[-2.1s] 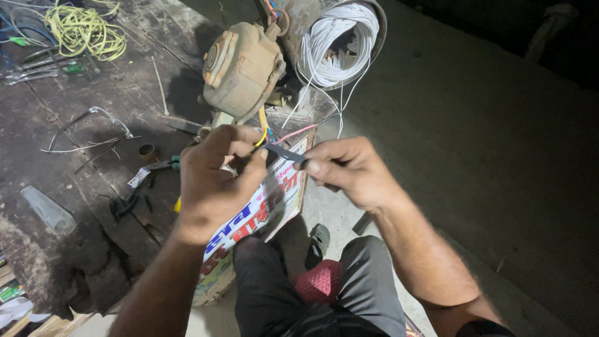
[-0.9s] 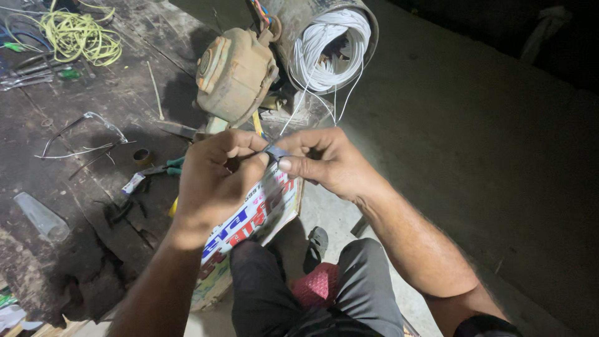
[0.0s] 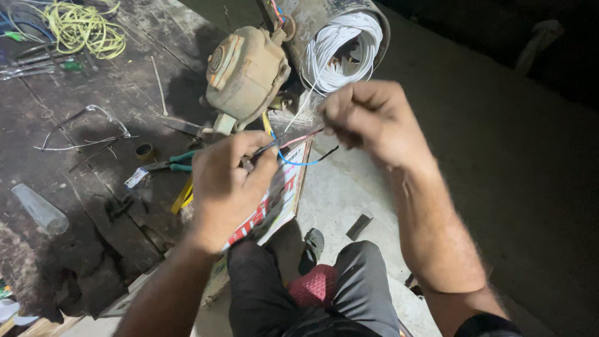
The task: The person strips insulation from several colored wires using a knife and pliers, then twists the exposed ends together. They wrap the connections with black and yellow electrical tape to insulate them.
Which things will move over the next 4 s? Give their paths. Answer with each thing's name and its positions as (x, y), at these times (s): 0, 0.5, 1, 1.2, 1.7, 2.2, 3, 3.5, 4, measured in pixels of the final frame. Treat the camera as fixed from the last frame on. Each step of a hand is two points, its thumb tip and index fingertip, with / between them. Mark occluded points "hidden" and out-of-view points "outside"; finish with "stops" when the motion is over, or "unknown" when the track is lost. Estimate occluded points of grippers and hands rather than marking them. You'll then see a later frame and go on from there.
black tape strip: (265, 148) (287, 149) (290, 140) (289, 143) (287, 150) (292, 145) (274, 123) (290, 146) (275, 112)
left hand: (272, 152)/(264, 142) (275, 151)/(271, 142) (271, 147)/(269, 143) (271, 147)/(267, 144) (280, 147)/(283, 142) (272, 148)/(276, 136) (278, 141)/(272, 129) (271, 146)/(279, 144) (263, 137)/(258, 126)
right hand: (329, 105)/(321, 111) (297, 164)/(285, 148) (274, 125)/(272, 125) (276, 117)/(274, 124) (286, 150)/(284, 142) (287, 166)/(297, 113) (274, 111)/(274, 99) (300, 120)/(265, 97) (282, 97)/(273, 93)

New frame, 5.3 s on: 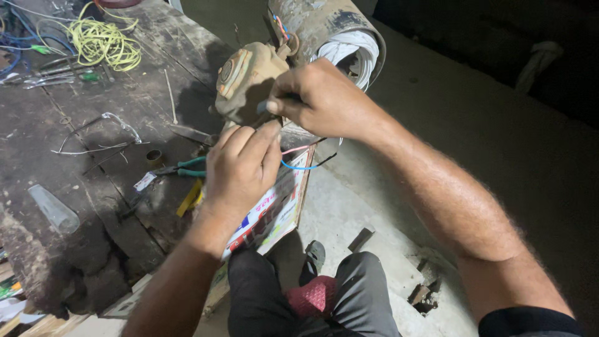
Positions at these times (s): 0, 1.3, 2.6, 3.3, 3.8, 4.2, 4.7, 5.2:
black tape strip: (263, 108) (295, 146) (298, 155) (281, 121) (293, 145) (292, 146) (287, 136) (281, 137)
left hand: (275, 140)/(275, 126) (284, 147)/(286, 138) (287, 149)/(288, 148) (288, 136)/(283, 125) (286, 146)/(290, 139) (283, 148)/(281, 140) (288, 139)/(279, 128) (273, 129)/(275, 120)
right hand: (272, 107)/(277, 100) (314, 136)/(287, 108) (306, 155)/(293, 141) (283, 119)/(283, 111) (310, 131)/(294, 127) (307, 130)/(295, 122) (311, 130)/(292, 115) (302, 136)/(292, 127)

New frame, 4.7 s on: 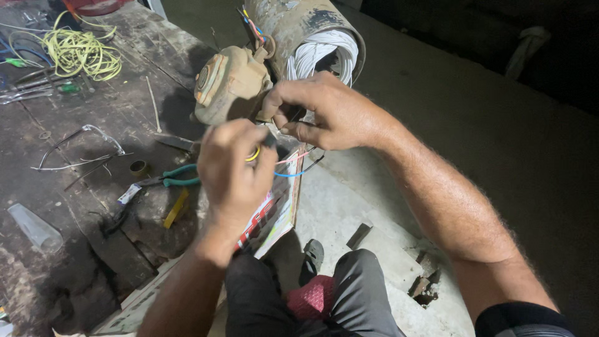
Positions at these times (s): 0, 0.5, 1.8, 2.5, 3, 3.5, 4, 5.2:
black tape strip: (270, 137) (265, 138) (267, 138) (276, 135) (278, 147) (269, 137) (273, 142) (276, 138)
yellow motor lead wire: (253, 154) (250, 155) (238, 145) (234, 147) (231, 149) (252, 151) hidden hidden
left hand: (270, 140)/(261, 129) (257, 130)/(259, 121) (264, 150)/(243, 96) (277, 142)/(273, 150) (261, 138)/(246, 95) (266, 148)/(277, 144) (274, 156)/(277, 154) (273, 140)/(258, 143)
right hand: (294, 129)/(273, 115) (286, 136)/(275, 127) (291, 140)/(282, 129) (286, 131)/(283, 126) (287, 143)/(281, 130) (289, 130)/(281, 129) stops

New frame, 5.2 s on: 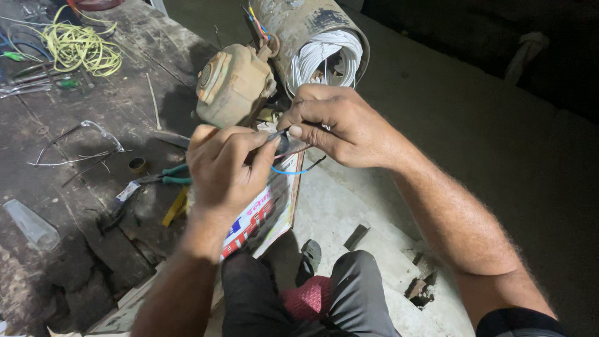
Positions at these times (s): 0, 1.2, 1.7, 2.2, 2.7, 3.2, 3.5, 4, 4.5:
left hand: (275, 140)/(260, 143) (266, 118)/(266, 122) (273, 134)/(274, 132) (284, 152)/(280, 153) (264, 126)/(267, 119) (270, 147)/(275, 142) (289, 159)/(288, 155) (261, 122)/(262, 123) (267, 162)/(261, 125)
right hand: (291, 133)/(286, 129) (288, 145)/(277, 126) (297, 133)/(290, 130) (295, 134)/(288, 128) (283, 150)/(279, 132) (292, 134)/(288, 129) (292, 134)/(288, 129) (287, 147)/(282, 133) (293, 149)/(288, 144)

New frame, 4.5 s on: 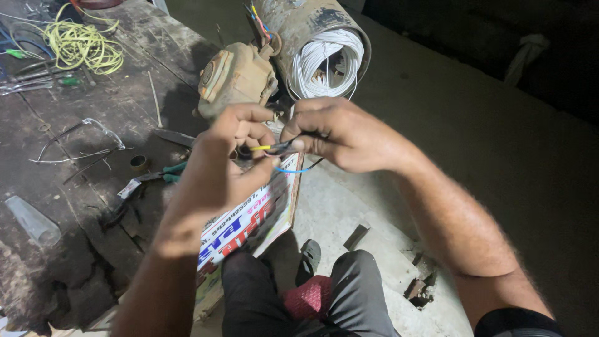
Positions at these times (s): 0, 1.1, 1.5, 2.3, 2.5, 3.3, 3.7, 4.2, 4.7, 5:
yellow tape strip: (176, 206) (176, 206) (176, 206) (176, 206) (176, 206) (176, 206) (176, 206) (176, 206) (176, 206) (184, 186)
left hand: (269, 163)/(264, 126) (269, 135)/(273, 135) (272, 143)/(275, 121) (279, 143)/(280, 144) (277, 149)/(277, 145) (280, 153)/(272, 142) (283, 155)/(274, 146) (283, 166)/(278, 125) (170, 166)/(168, 170) (193, 195)/(182, 189)
right hand: (295, 150)/(291, 144) (290, 152)/(282, 134) (286, 149)/(285, 135) (293, 130)/(290, 135) (290, 128)/(289, 132) (295, 153)/(286, 135) (308, 152)/(303, 142) (314, 146)/(312, 134) (343, 144)/(350, 117) (348, 176)/(352, 161)

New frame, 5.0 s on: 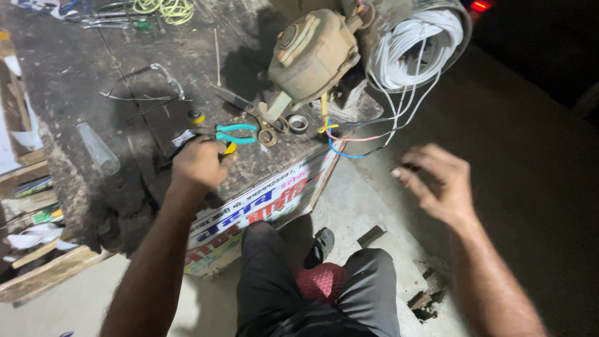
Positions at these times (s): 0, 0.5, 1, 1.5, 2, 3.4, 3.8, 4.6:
yellow tape strip: (229, 149) (209, 124) (233, 136) (243, 153) (325, 184) (382, 201) (378, 199) (378, 195)
left hand: (233, 160)/(224, 152) (207, 126)/(205, 126) (232, 132)/(233, 129) (244, 147)/(247, 145) (313, 198)/(304, 194) (372, 203)/(376, 205) (370, 206)/(372, 206) (370, 204)/(370, 203)
right hand: (396, 173)/(403, 159) (358, 205)/(356, 193) (332, 199)/(330, 188) (310, 205)/(308, 196) (334, 194)/(332, 187) (382, 208)/(384, 200) (379, 203)/(385, 197) (380, 203)/(386, 195)

